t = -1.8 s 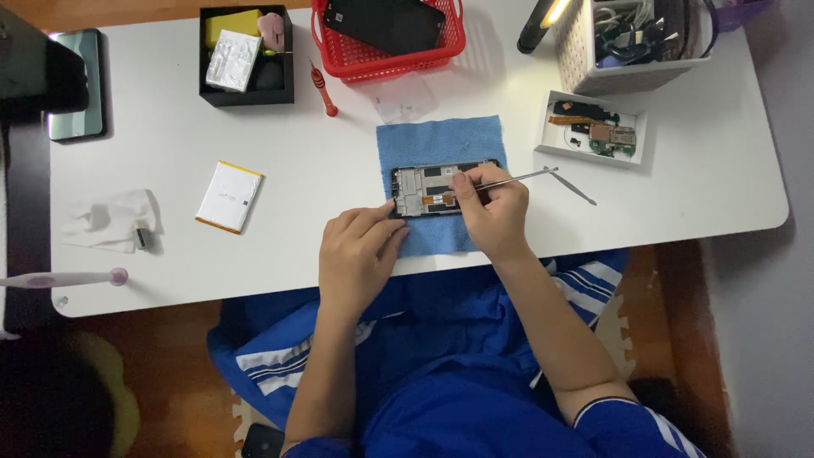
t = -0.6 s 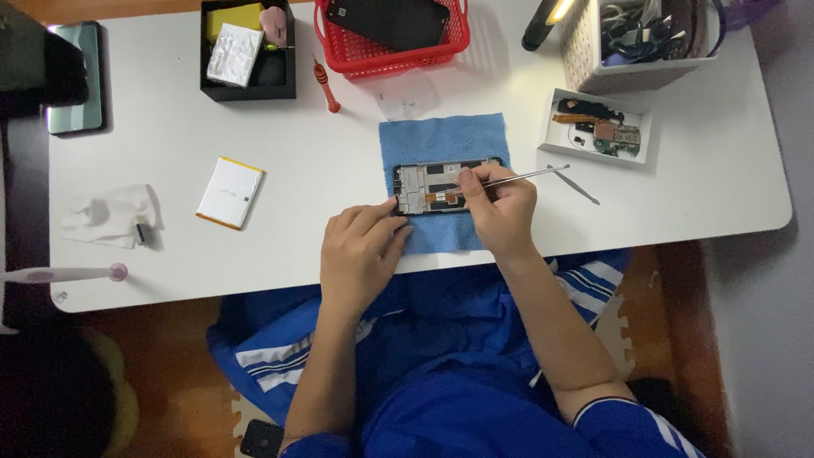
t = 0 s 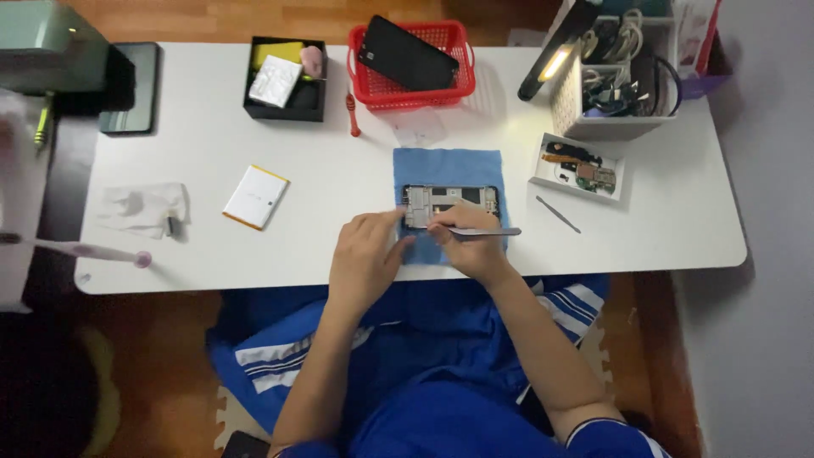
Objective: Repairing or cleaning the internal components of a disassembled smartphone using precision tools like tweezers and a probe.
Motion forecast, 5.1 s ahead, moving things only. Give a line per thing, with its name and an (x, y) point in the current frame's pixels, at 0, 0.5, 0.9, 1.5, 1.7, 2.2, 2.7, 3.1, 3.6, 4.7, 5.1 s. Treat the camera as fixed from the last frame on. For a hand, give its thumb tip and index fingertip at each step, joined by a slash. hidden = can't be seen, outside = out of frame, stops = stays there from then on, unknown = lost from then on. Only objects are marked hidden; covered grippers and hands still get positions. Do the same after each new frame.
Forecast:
silver tweezers: (471, 232) (460, 221) (449, 218) (536, 214) (539, 217) (547, 218) (570, 216) (561, 212) (562, 214) (554, 215) (548, 227)
left hand: (407, 238)/(404, 215) (400, 239)/(400, 240) (377, 225)/(376, 231) (406, 240)/(403, 229) (404, 243)/(406, 233) (404, 241)/(405, 234) (404, 241)/(406, 234) (407, 243)/(407, 234) (405, 242)/(407, 233) (408, 241)/(407, 232) (412, 244)/(407, 232)
right hand: (422, 221)/(424, 225) (417, 224)/(420, 227) (431, 230)/(430, 217) (519, 210)/(514, 212) (523, 211)/(517, 213) (527, 207)/(522, 211) (572, 203)/(554, 213) (527, 203)/(526, 209) (521, 203)/(519, 209) (511, 205)/(514, 208) (511, 208)/(515, 210)

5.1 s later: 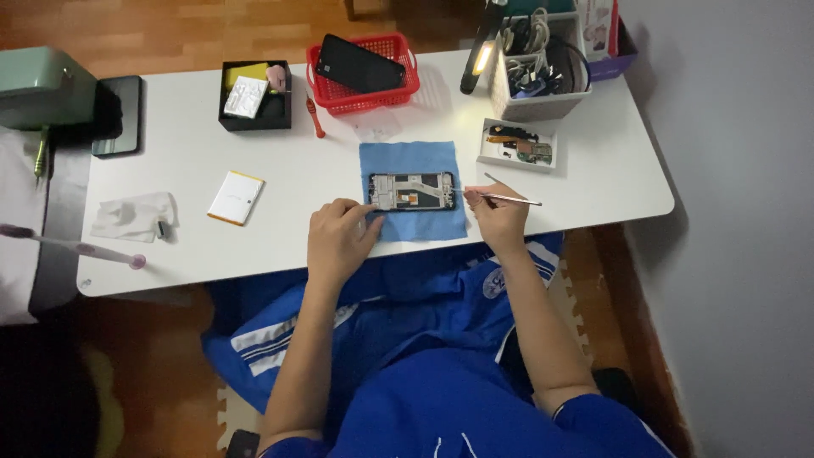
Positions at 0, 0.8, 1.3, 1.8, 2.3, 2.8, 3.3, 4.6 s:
silver tweezers: (497, 197) (501, 191) (503, 191) (503, 190) (505, 190) (513, 182) (512, 175) (506, 188)
left hand: (378, 219)/(373, 209) (373, 220)/(369, 211) (374, 219)/(372, 210) (375, 218)/(371, 210) (454, 202)/(463, 190) (459, 199)/(472, 184) (459, 192)/(469, 189) (459, 199)/(467, 193)
right hand: (464, 183)/(468, 186) (467, 185)/(471, 192) (467, 186)/(470, 193) (466, 185)/(470, 192) (465, 179)/(469, 187) (474, 179)/(476, 190) (482, 181)/(479, 191) (473, 178)/(472, 192)

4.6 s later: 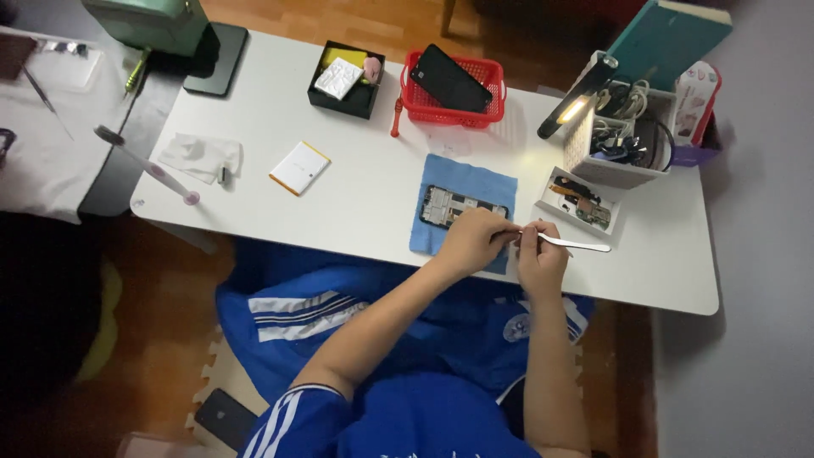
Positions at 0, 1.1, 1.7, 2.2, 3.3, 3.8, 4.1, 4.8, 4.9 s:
silver tweezers: (562, 242) (559, 257) (556, 260) (554, 256) (244, 172) stops
black tweezers: (41, 93) (41, 93) (41, 93) (41, 93) (217, 105) (353, 199) (406, 202) (506, 209) (507, 209)
left hand: (512, 238)/(520, 234) (483, 247)/(486, 244) (426, 227)/(429, 218) (467, 256)/(475, 236) (223, 133)/(192, 98) (327, 197)/(335, 215) (465, 300)/(472, 296) (437, 235)/(439, 221) (437, 236)/(437, 222)
right hand: (532, 221)/(524, 234) (520, 227)/(520, 249) (514, 228)/(513, 254) (499, 241)/(495, 270) (504, 240)/(488, 250) (487, 239)/(485, 240) (452, 267)/(445, 259) (475, 186)/(454, 210) (478, 186)/(456, 207)

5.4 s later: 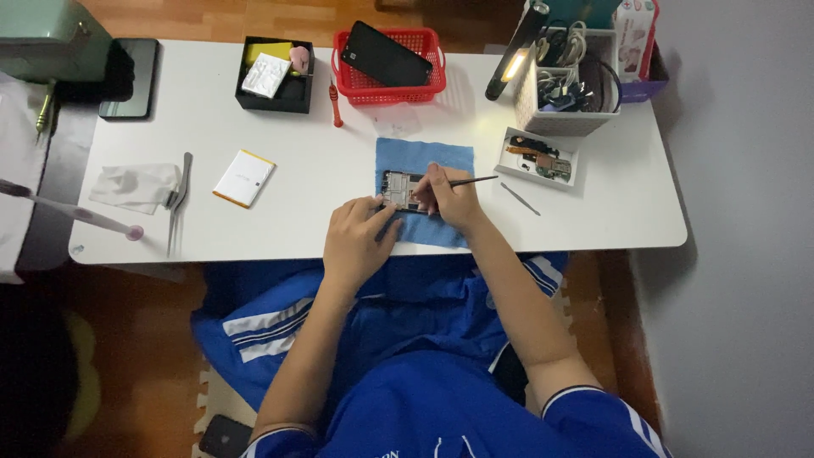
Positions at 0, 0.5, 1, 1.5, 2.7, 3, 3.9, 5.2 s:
black tweezers: (458, 182) (459, 182) (461, 180) (456, 182) (529, 194) (536, 197) (537, 200) (547, 199)
left hand: (396, 222)/(395, 207) (396, 221)/(395, 206) (396, 221)/(394, 206) (396, 220)/(394, 207) (405, 216)/(404, 201) (469, 235)/(467, 209) stops
right hand: (430, 162)/(415, 191) (432, 161)/(417, 189) (434, 160)/(418, 190) (430, 159)/(417, 181) (512, 167)/(486, 187) (520, 170)/(494, 192) (513, 172)/(490, 197) (528, 172)/(505, 204)

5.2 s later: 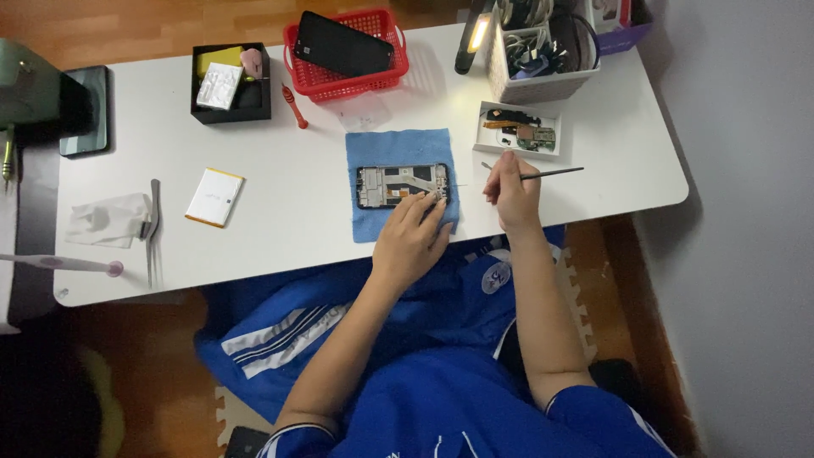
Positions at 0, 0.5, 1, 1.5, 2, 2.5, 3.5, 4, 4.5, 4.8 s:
black tweezers: (528, 177) (528, 176) (522, 177) (522, 177) (523, 176) (519, 178) (520, 180) (519, 181) (520, 180) (483, 189)
left hand: (449, 224)/(445, 202) (446, 223)/(441, 205) (444, 224)/(441, 207) (445, 223)/(441, 207) (443, 224)/(440, 207) (445, 223)/(440, 208) (445, 225)/(440, 208) (444, 224)/(440, 208) (445, 233)/(446, 216) (388, 202)/(381, 186)
right hand: (507, 149)/(488, 185) (508, 149)/(487, 187) (497, 153)/(480, 189) (495, 153)/(480, 193) (499, 152)/(482, 187) (496, 152)/(481, 188) (494, 155)/(480, 192) (493, 154)/(480, 193) (495, 155)/(480, 188) (447, 163)/(438, 191)

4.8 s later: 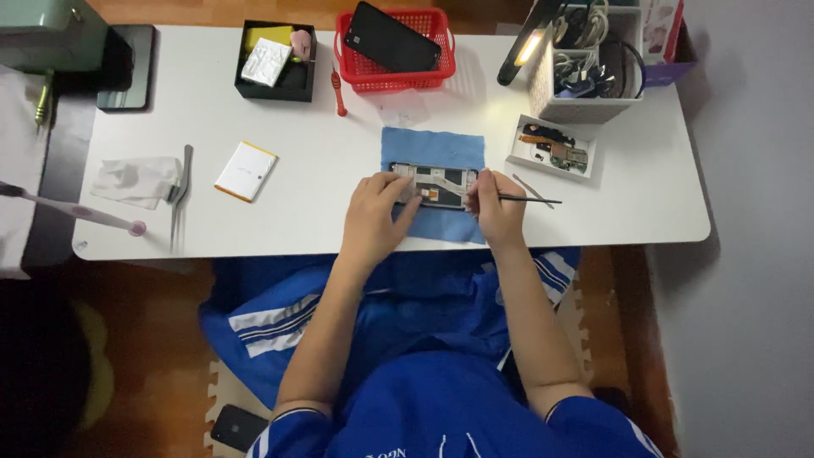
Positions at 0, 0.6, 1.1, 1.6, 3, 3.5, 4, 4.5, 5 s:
black tweezers: (511, 197) (505, 209) (503, 207) (511, 202) (503, 187) (491, 190) (496, 180) (465, 151) (458, 138)
left hand: (417, 198)/(412, 180) (415, 206)/(415, 189) (413, 205)/(415, 188) (414, 204)/(414, 187) (413, 205)/(398, 152) stops
right hand: (479, 167)/(465, 194) (468, 177)/(463, 204) (481, 176)/(465, 179) (539, 185)/(526, 198) (513, 178)/(514, 187) (488, 181)/(491, 190) (497, 170)/(502, 175) (495, 108)/(479, 128) (471, 113)/(457, 127)

